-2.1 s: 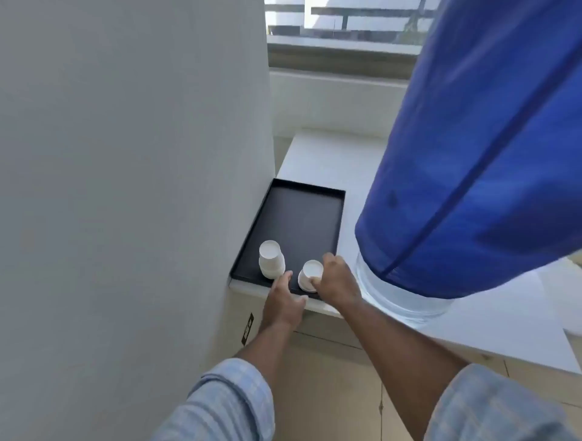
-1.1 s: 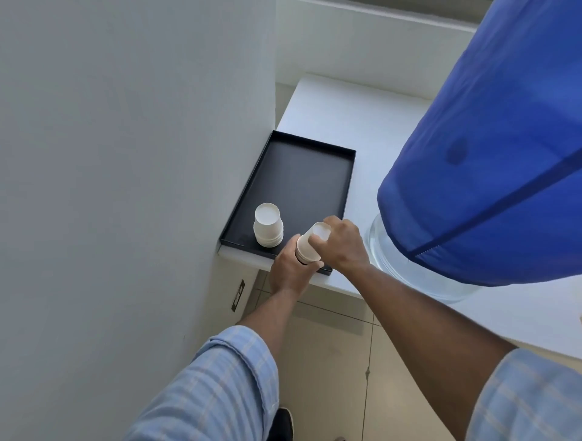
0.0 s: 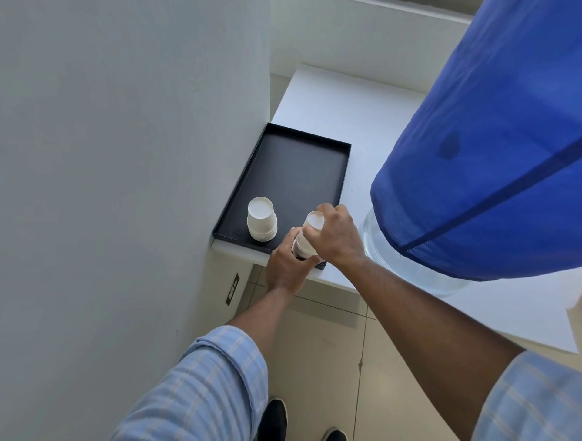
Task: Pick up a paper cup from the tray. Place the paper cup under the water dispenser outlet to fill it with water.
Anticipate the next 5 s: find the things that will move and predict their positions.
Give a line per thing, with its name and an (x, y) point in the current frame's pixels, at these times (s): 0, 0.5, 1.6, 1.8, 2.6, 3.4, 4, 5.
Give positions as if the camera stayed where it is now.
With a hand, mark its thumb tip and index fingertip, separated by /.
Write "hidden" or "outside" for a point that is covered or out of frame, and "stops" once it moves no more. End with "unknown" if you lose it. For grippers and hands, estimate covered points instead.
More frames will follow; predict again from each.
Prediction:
white paper cup: (312, 229) (313, 231) (362, 323) (372, 346) (394, 336) (394, 328) stops
left hand: (326, 253)/(306, 233) (322, 251)/(306, 232) (353, 325)/(338, 312) (371, 364)/(356, 348) (398, 346)/(405, 313) (413, 321)/(409, 315) (406, 316)/(408, 315) (403, 315)/(402, 311)
right hand: (307, 223)/(319, 211) (309, 226)/(322, 214) (350, 348)/(383, 306) (357, 363)/(388, 319) (385, 349)/(402, 330) (381, 338)/(402, 319) stops

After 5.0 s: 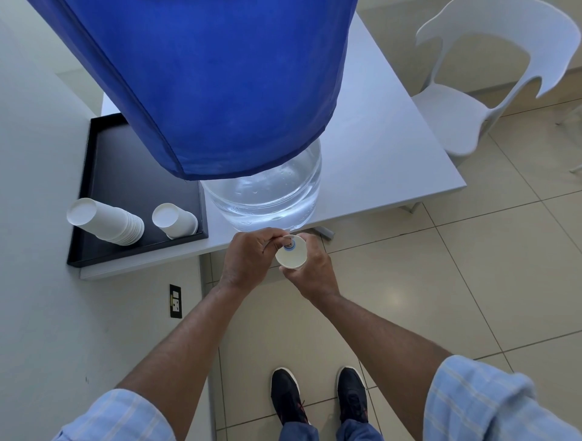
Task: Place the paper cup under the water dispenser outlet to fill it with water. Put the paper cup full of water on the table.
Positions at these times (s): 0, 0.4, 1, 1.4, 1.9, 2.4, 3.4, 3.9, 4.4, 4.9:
white paper cup: (291, 253) (292, 252) (293, 252) (292, 253) (293, 254) (294, 254) (293, 254) (296, 255) (320, 248) (366, 192)
left hand: (284, 237)/(285, 233) (285, 237)/(286, 234) (284, 237)/(285, 233) (284, 237)/(285, 233) (284, 235)/(288, 232) (284, 236)/(289, 232) (282, 237)/(285, 234) (284, 255)/(286, 242) (287, 257)/(288, 242) (288, 258)/(289, 244)
right hand: (283, 268)/(295, 241) (282, 267)/(295, 240) (283, 265)/(295, 239) (284, 266)/(296, 241) (283, 268)/(296, 242) (285, 267)/(298, 243) (283, 267)/(297, 243) (284, 266)/(298, 244) (306, 260)/(325, 234) (347, 203)/(374, 181)

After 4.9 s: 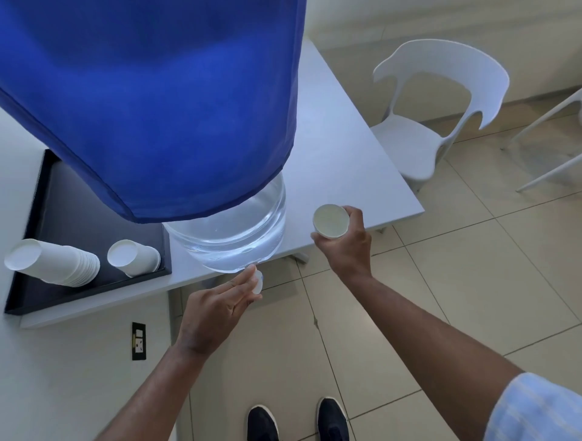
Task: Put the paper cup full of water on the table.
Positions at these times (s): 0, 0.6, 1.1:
white paper cup: (331, 223) (324, 206) (324, 210)
right hand: (313, 234)/(339, 212) (309, 215)/(331, 196) (318, 232)/(345, 199)

